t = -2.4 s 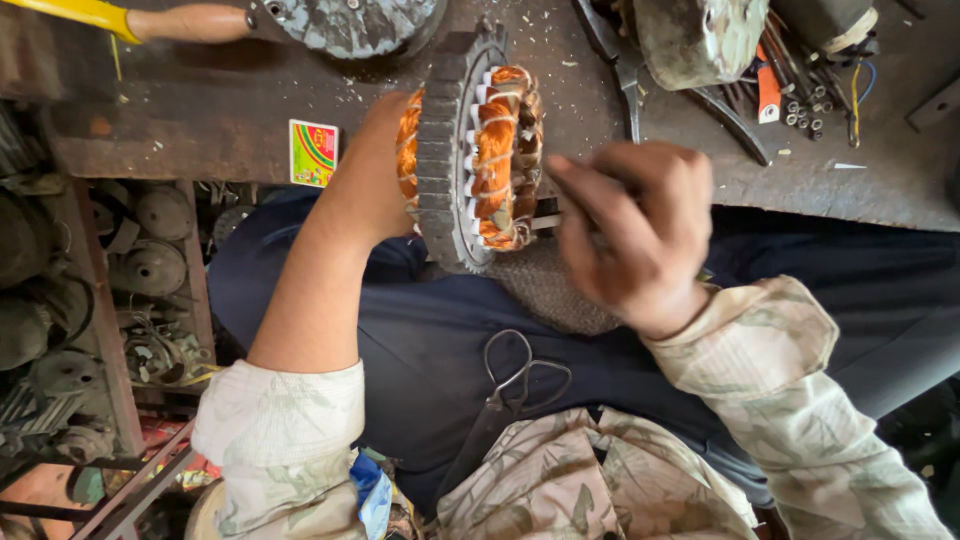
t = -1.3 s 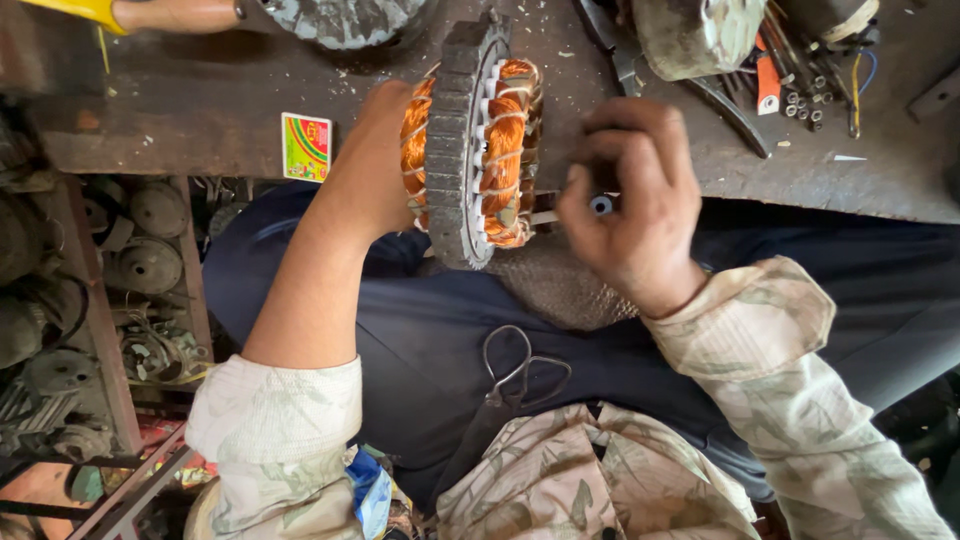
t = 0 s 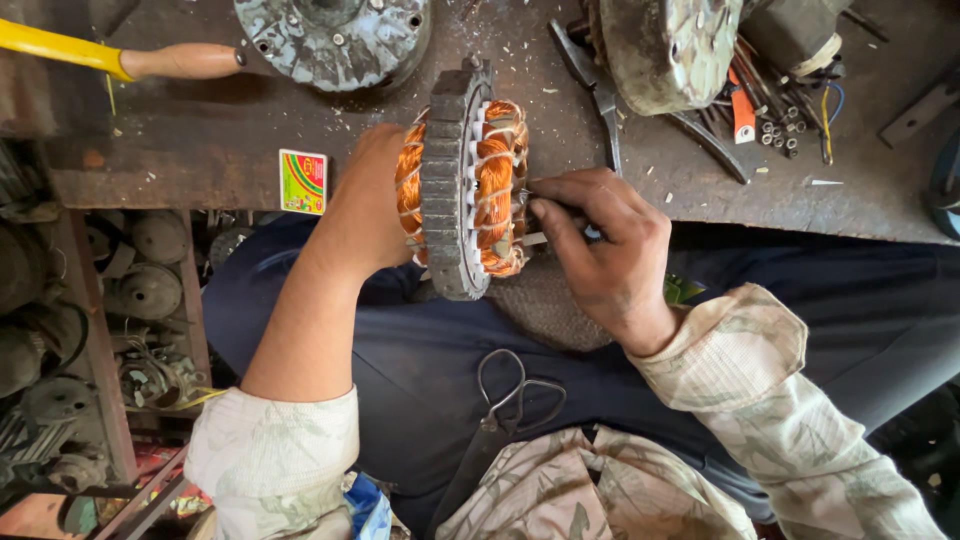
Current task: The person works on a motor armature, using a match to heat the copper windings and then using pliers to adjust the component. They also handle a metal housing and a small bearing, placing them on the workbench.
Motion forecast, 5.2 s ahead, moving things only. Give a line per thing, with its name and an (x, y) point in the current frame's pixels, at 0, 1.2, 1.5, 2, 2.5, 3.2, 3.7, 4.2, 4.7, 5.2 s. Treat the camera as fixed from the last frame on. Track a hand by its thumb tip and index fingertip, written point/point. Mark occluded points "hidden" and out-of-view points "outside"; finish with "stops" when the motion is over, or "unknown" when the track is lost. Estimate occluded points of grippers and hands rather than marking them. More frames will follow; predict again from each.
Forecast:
motor stator with copper windings: (462, 183) (469, 180) (463, 182) (472, 167) (488, 159) stops
left hand: (456, 215)/(450, 158) (471, 209)/(458, 169) (455, 209)/(449, 152) (463, 197)/(452, 118) (466, 190)/(468, 125) (463, 205)/(463, 138) (466, 198)/(471, 144) (459, 207)/(463, 138) (457, 214)/(460, 136) (460, 198)/(470, 130)
right hand: (541, 205)/(543, 184) (533, 209)/(543, 196) (529, 205)/(538, 196) (557, 195)/(560, 181) (535, 206)/(532, 198) (557, 201)/(564, 185) (538, 206)/(544, 200) (563, 193)/(563, 178) (534, 213)/(535, 201) (533, 208)/(545, 193)

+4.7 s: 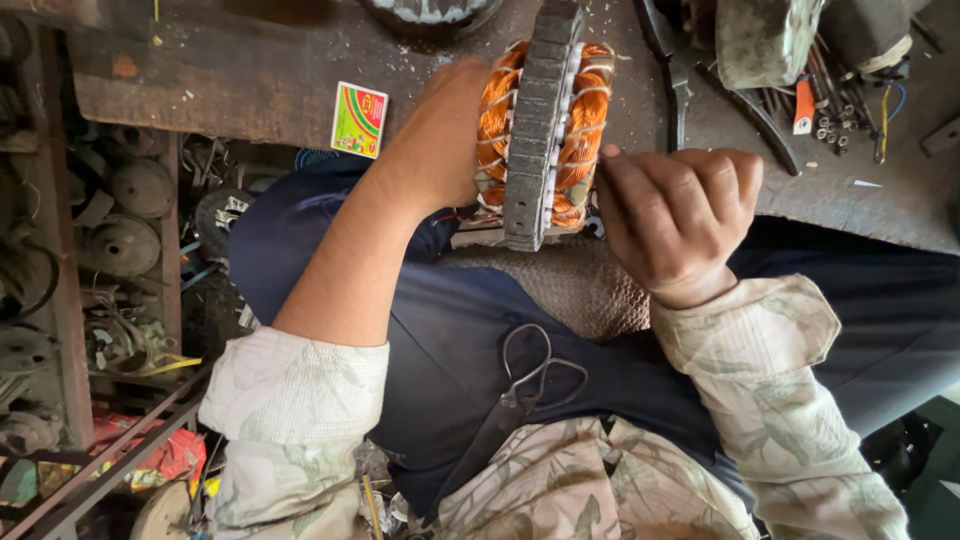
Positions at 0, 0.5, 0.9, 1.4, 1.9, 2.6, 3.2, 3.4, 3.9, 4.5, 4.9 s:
motor stator with copper windings: (543, 127) (540, 124) (549, 125) (553, 125) (563, 126) (553, 127) (563, 132) (562, 132) (580, 135) stops
left hand: (500, 173)/(518, 88) (505, 156)/(530, 84) (506, 162)/(521, 83) (511, 165)/(525, 94) (513, 156)/(521, 89) (515, 154)/(530, 93) (496, 151)/(517, 96) (512, 150)/(522, 106) (501, 140)/(523, 115) stops
right hand: (599, 170)/(609, 154) (598, 165)/(614, 151) (643, 151)/(656, 145) (612, 169)/(613, 175) (621, 176)/(625, 169) (616, 177)/(613, 159) (634, 174)/(637, 151) (615, 185)/(616, 172) (625, 200)/(631, 196) (636, 183)/(627, 182) (612, 199)/(625, 172)

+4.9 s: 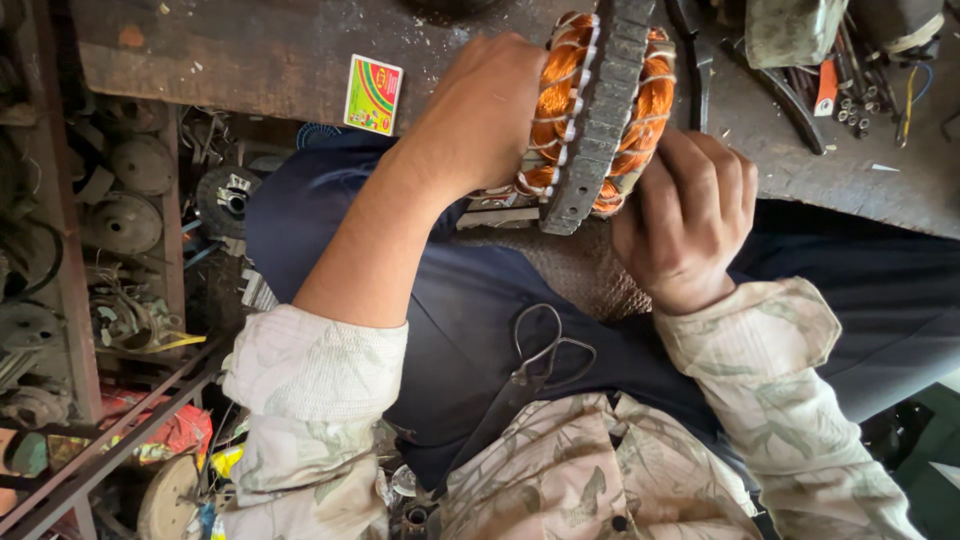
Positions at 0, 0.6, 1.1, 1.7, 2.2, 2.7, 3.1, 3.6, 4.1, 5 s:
motor stator with copper windings: (597, 112) (582, 115) (578, 117) (577, 114) (569, 109) (543, 107) (541, 100) (547, 99) (550, 116) (504, 106)
large metal scissors: (519, 382) (519, 382) (519, 382) (519, 382) (519, 382) (519, 382) (585, 361) (651, 298) (639, 287) (685, 153)
left hand: (513, 117)/(538, 91) (560, 133)/(554, 101) (546, 142)/(549, 91) (527, 134)/(534, 88) (522, 129)/(538, 98) (536, 127)/(542, 82) (538, 134)/(550, 71) (545, 143)/(545, 79) (537, 147)/(539, 103) (411, 91)/(434, 57)
right hand: (629, 178)/(644, 149) (632, 148)/(631, 156) (637, 136)/(613, 162) (634, 164)/(655, 140) (634, 140)/(643, 150) (573, 384)/(546, 366) (619, 391)/(575, 357) (638, 381)/(611, 325) (602, 331)/(605, 311) (644, 226)/(702, 180)

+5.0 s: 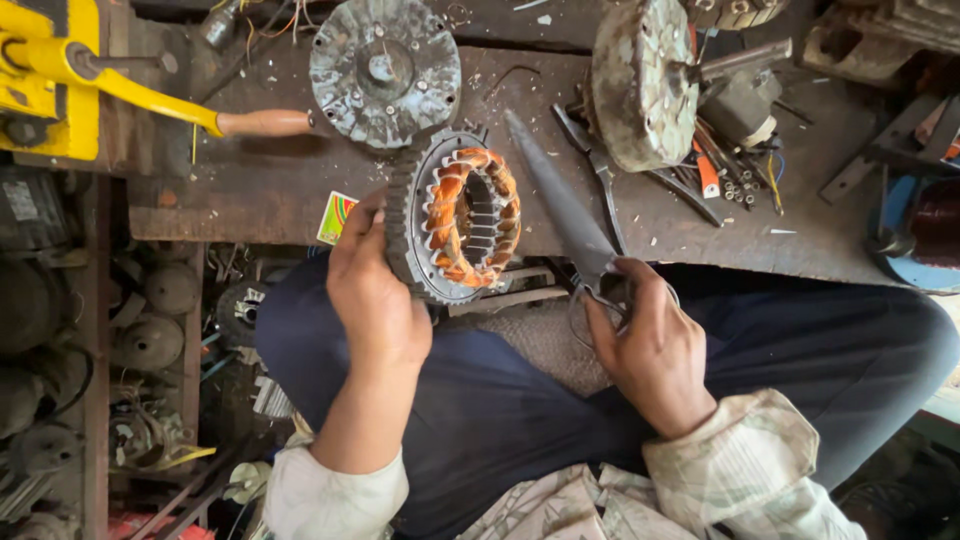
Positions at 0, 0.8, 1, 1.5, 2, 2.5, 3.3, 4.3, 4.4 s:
motor stator with copper windings: (454, 214) (511, 207) (512, 208) (508, 210) (509, 211) (506, 212) (500, 202) stops
large metal scissors: (583, 247) (489, 156) stops
left hand: (378, 211)/(395, 185) (437, 135)/(426, 195) (438, 136)/(429, 193) (442, 136)/(438, 199) (446, 135)/(439, 196) (439, 135)/(455, 186) (436, 133)/(437, 190) (418, 129)/(443, 184) (418, 131)/(442, 182)
right hand: (589, 297)/(627, 255) (559, 284)/(566, 265) (523, 282)/(532, 246) (509, 278)/(515, 253) (512, 275)/(511, 257) (495, 273)/(510, 260) (499, 281)/(515, 259) (500, 266)/(512, 250) (498, 274)/(511, 253)

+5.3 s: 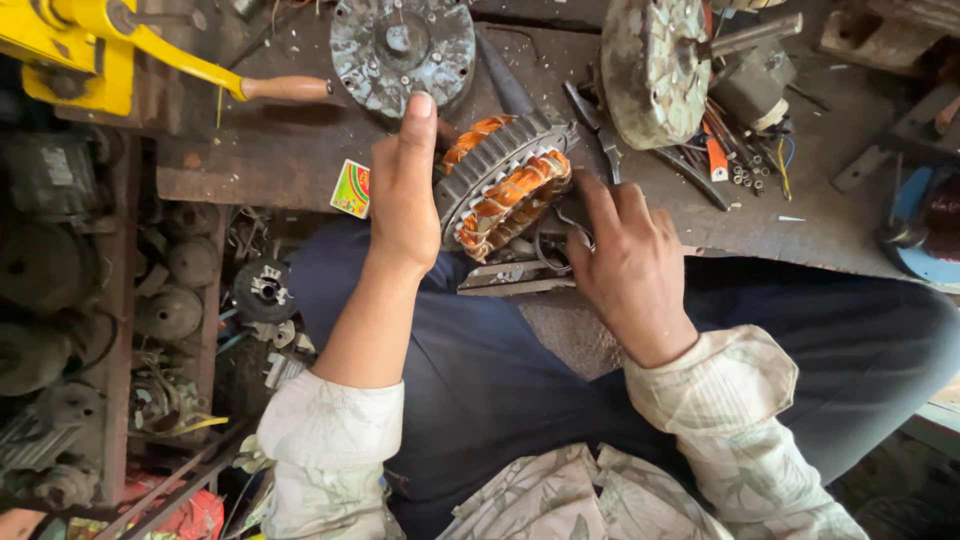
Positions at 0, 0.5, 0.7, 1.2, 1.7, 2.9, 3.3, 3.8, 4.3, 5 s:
motor stator with copper windings: (502, 180) (501, 201) (541, 199) (552, 196) (550, 204) (529, 192) (523, 183) (501, 169) stops
large metal scissors: (555, 187) (718, 305) (909, 251) (860, 161) (836, 153) (822, 114) stops
round metal motor housing: (402, 52) (402, 52) (402, 52) (402, 52) (402, 52) (363, 15) (300, 198) (287, 216) (318, 252) (325, 252)
small dark bearing: hidden hidden hidden hidden hidden hidden (296, 214) (277, 228) (305, 265) (306, 268)
left hand: (411, 108)/(452, 162) (430, 169)/(439, 202) (533, 239)/(509, 227) (589, 252)/(565, 240) (594, 256)/(575, 242) (421, 46)/outside (162, 279)/(203, 163) (192, 321)/(218, 182) (188, 314)/(244, 186) (202, 336)/(258, 170)
right hand: (575, 235)/(585, 171) (717, 366)/(762, 335) (827, 329)/(890, 307) (835, 227)/(874, 205) (817, 214)/(845, 200) (548, 278)/(517, 229) (519, 283)/(495, 217) (490, 247)/(467, 235) (377, 320)/(362, 308) (341, 292)/(319, 261)

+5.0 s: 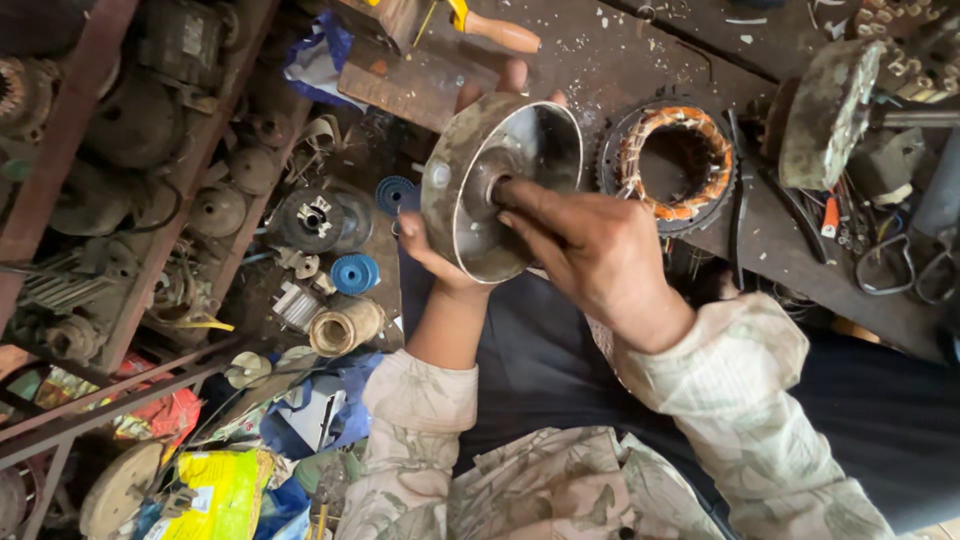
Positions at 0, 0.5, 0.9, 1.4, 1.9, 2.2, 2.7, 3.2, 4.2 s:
round metal motor housing: (502, 186) (500, 169) (529, 178) (532, 197) (527, 198) (498, 168) (634, 16) (601, 19) (794, 23)
small dark bearing: (499, 191) (589, 178) (528, 179) (557, 187) (588, 196) (608, 202) (808, 317) (847, 300) (834, 291)
left hand: (401, 216)/(481, 91) (388, 178)/(474, 85) (420, 192)/(504, 84) (473, 252)/(507, 117) (454, 245)/(495, 112) (388, 183)/(461, 99) outside outside (919, 371)/outside
right hand: (511, 225)/(510, 189) (593, 195)/(599, 179) (548, 197)/(549, 182) (538, 211)/(538, 201) (546, 209)/(542, 204) (632, 206)/(614, 213) (846, 327)/(808, 324) (876, 320)/(852, 310) (862, 301)/(838, 296)

